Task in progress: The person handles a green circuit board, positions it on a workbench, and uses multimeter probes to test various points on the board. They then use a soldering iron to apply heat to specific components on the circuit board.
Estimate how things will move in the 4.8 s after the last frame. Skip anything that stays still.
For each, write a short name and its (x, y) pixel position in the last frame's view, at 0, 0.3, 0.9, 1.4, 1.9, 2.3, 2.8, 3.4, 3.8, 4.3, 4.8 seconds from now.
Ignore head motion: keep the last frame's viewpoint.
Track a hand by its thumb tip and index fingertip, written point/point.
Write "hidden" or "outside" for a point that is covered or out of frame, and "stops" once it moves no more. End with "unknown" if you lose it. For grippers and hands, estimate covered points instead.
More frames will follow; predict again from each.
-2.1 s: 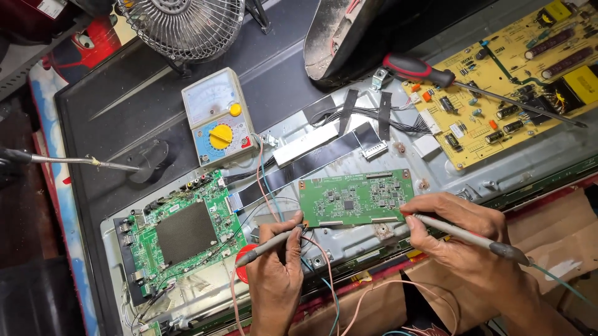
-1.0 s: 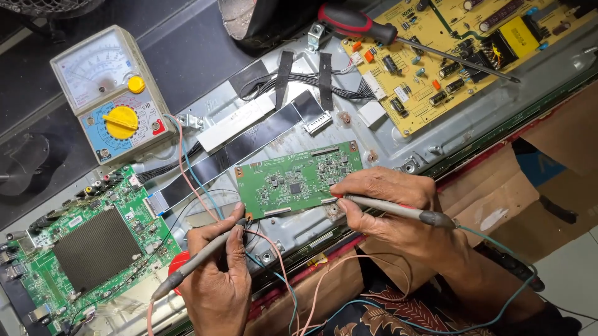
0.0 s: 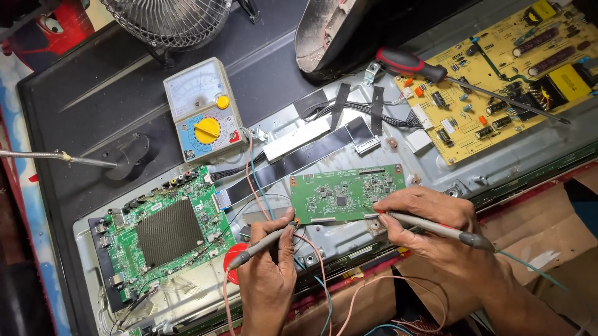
grey multimeter probe with black tip: (263, 245) (259, 246) (257, 250) (261, 245) (257, 251) (261, 252) (321, 241) (321, 235) (331, 226) stops
grey multimeter probe with red tip: (436, 229) (432, 227) (435, 214) (437, 214) (434, 212) (459, 234) (451, 242) (436, 246) (455, 245) (457, 243) (473, 238)
left hand: (291, 232)/(287, 223) (289, 229)/(286, 223) (287, 231)/(283, 226) (289, 230)/(287, 225) (288, 231)/(284, 227) (291, 235)/(287, 225) (353, 227)/(353, 213) (352, 226)/(350, 213) (359, 218)/(357, 206) stops
right hand: (380, 217)/(379, 209) (382, 216)/(380, 207) (387, 216)/(389, 173) (390, 219)/(389, 169) (391, 220)/(387, 169) (416, 202)/(410, 173) (406, 219)/(403, 199) (392, 225)/(390, 210) (410, 222)/(408, 208) (410, 222)/(410, 207) (424, 216)/(422, 202)

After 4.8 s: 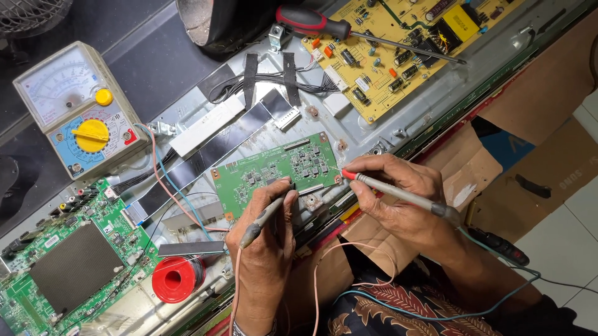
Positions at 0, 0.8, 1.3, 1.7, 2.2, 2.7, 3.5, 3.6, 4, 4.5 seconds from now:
grey multimeter probe with red tip: (400, 194) (386, 200) (385, 202) (387, 203) (374, 204) (358, 205) (355, 213) (355, 214) (377, 209) (384, 206)
right hand: (353, 182)/(349, 168) (338, 191)/(334, 179) (336, 190)/(329, 181) (338, 188)/(331, 182) (324, 197)/(320, 183) (314, 199)/(309, 188) (311, 202)/(304, 193) (311, 202)/(304, 193) (335, 195)/(329, 185) (339, 190)/(334, 181)

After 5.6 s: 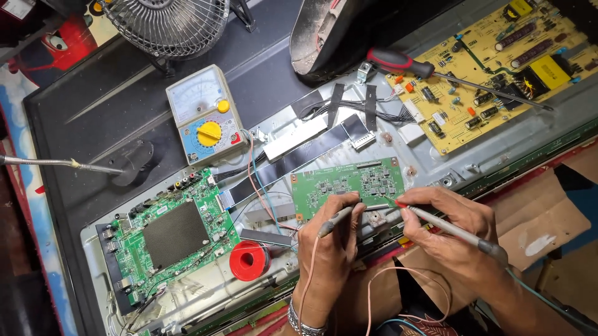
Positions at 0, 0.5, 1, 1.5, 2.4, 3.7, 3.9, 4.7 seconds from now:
grey multimeter probe with black tip: (337, 217) (338, 218) (337, 219) (333, 217) (327, 222) (329, 220) (332, 228) (352, 220)
grey multimeter probe with red tip: (452, 230) (414, 234) (418, 232) (426, 223) (442, 212) (453, 223) stops
left hand: (361, 208)/(357, 202) (361, 209)/(356, 201) (360, 208)/(355, 201) (356, 208)/(354, 198) (354, 208)/(353, 198) (356, 207)/(355, 195) (363, 210)/(361, 197) (378, 205)/(376, 193)
right hand: (405, 208)/(401, 204) (372, 212)/(368, 203) (375, 211)/(372, 203) (384, 209)/(380, 194) (391, 210)/(398, 165) (411, 201)/(402, 192) (413, 201)/(403, 194) (411, 206)/(401, 198)

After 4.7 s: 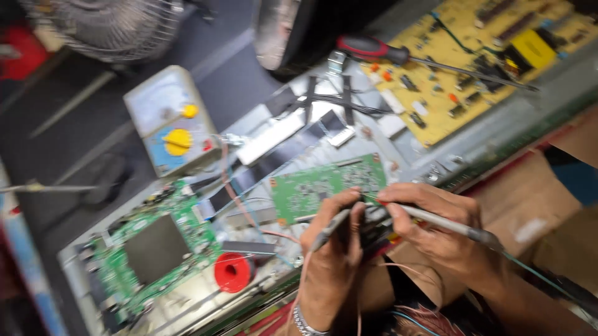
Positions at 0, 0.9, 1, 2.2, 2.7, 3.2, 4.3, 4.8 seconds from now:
small green circuit board: (330, 188) (330, 188) (330, 188) (330, 188) (325, 195) (330, 193) (313, 183) (321, 216)
grey multimeter probe with red tip: (441, 222) (445, 211) (445, 211) (395, 310) (376, 313) (352, 318) hidden (362, 324)
left hand: (359, 209)/(356, 196) (360, 211)/(357, 200) (360, 211)/(357, 201) (346, 327)/(342, 308) unknown
right hand: (393, 209)/(382, 199) (396, 207)/(384, 199) (395, 206)/(384, 198) (386, 268)/(381, 248) (377, 209)/(356, 156) (383, 210)/(367, 161) (531, 252)/(539, 262) (512, 247)/(521, 248)

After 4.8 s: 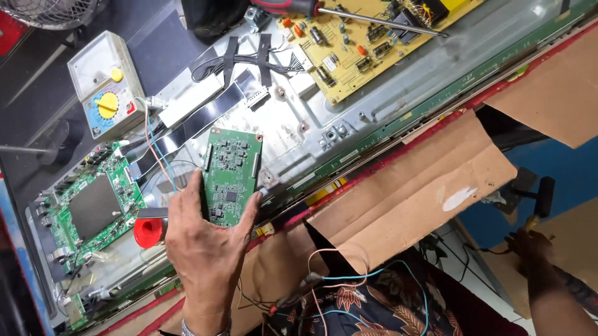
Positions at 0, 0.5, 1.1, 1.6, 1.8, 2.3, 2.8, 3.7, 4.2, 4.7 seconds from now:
small green circuit board: (231, 179) (235, 178) (252, 183) (256, 181) (256, 181) (249, 178) (249, 177) (249, 176) stops
yellow-handled soldering iron: (531, 226) (543, 240) (577, 334) (346, 214) (325, 210) (303, 203) (301, 203) (295, 203) stops
left hand: (256, 197)/(195, 170) (264, 192)/(201, 167) (296, 241)/(217, 165) (286, 265)/(227, 166) (287, 259)/(235, 163) (288, 255)/(236, 162) (288, 252)/(237, 162) (286, 248)/(238, 162) (283, 244)/(238, 162) (281, 243)/(237, 161)
right hand: (504, 235)/(515, 238) (559, 257)/(547, 258) outside (342, 239)/(354, 201) (330, 224)/(331, 192) (307, 207)/(308, 183) (301, 207)/(306, 184) (299, 203)/(299, 182) (302, 208)/(301, 186) (300, 211)/(300, 189)

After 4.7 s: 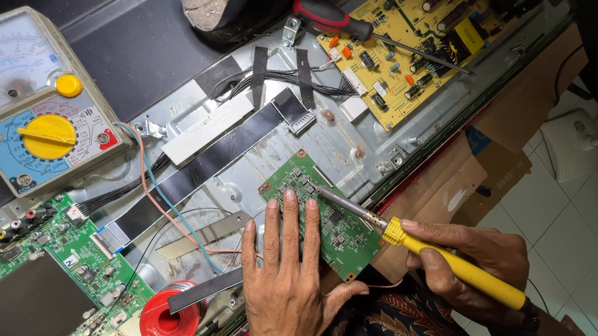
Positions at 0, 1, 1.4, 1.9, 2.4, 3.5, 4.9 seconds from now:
small green circuit board: (321, 216) (322, 215) (322, 214) (324, 214) (323, 214) (324, 214) (312, 198)
yellow-handled soldering iron: (416, 244) (418, 237) (418, 237) (418, 229) (418, 235) (428, 236) (481, 186)
left hand: (378, 284)/(312, 202) (379, 282)/(313, 201) (379, 281)/(314, 201) (379, 280)/(315, 199) (378, 278)/(314, 200) (378, 275)/(316, 199) (343, 224)/(286, 178)
right hand: (423, 248)/(413, 224) (428, 239)/(413, 217) (427, 237)/(413, 216) (428, 230)/(415, 212) (427, 237)/(417, 217) (442, 240)/(428, 219) (480, 190)/(487, 177)

